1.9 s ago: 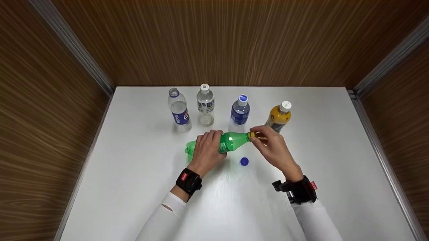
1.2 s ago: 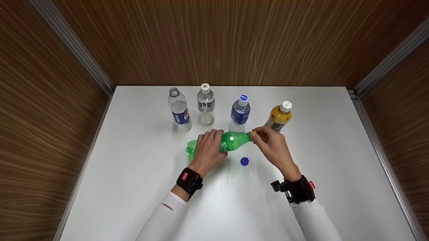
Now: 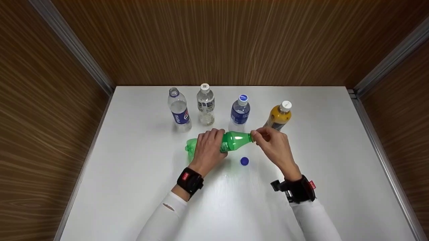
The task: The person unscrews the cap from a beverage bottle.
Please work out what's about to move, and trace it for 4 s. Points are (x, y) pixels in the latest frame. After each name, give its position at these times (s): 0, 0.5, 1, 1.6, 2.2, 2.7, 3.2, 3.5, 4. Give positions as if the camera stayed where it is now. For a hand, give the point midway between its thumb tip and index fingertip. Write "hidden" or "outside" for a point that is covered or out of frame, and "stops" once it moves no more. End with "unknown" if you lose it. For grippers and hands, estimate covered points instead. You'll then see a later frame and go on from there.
green plastic soda bottle: (219, 143) (219, 143) (220, 143) (218, 141) (217, 138) (217, 138) (215, 137) (212, 137) (193, 129)
yellow bottle cap: (254, 137) (254, 133) (255, 135) (255, 143) (256, 159) stops
left hand: (228, 141) (228, 141) (229, 142) (225, 139) (224, 136) (225, 136) (223, 134) (220, 133) (202, 125)
right hand: (257, 131) (255, 132) (255, 133) (256, 142) (257, 158) (257, 160) (258, 161) (257, 159) (261, 145)

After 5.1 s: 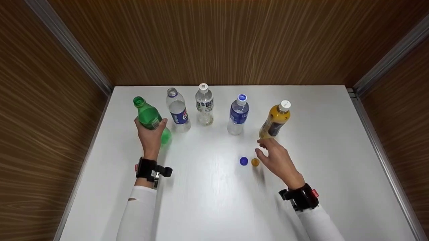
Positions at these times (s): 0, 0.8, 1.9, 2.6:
left hand: (159, 114) (159, 114) (146, 115) (179, 112)

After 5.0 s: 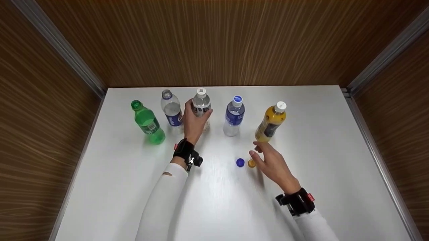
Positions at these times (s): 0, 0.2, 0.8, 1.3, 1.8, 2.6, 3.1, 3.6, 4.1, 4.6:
clear water bottle with black and white label: (202, 112) (203, 116) (201, 127) (207, 138) (211, 148) (215, 152) stops
white bottle cap: (201, 92) (204, 95) (207, 108) (222, 123) (234, 138) (241, 142) stops
left hand: (206, 103) (207, 106) (209, 118) (218, 131) (225, 142) (231, 147) (230, 149) (232, 152) stops
right hand: (255, 146) (254, 146) (253, 146) (252, 142) (248, 134) (242, 140) stops

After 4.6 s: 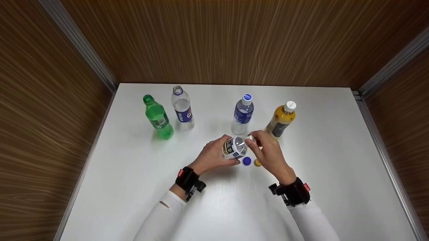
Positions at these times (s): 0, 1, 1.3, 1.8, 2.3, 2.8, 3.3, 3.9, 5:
left hand: (240, 151) (237, 143) (236, 143) (238, 145) (238, 146) (238, 147) (239, 146) (235, 142) (238, 146)

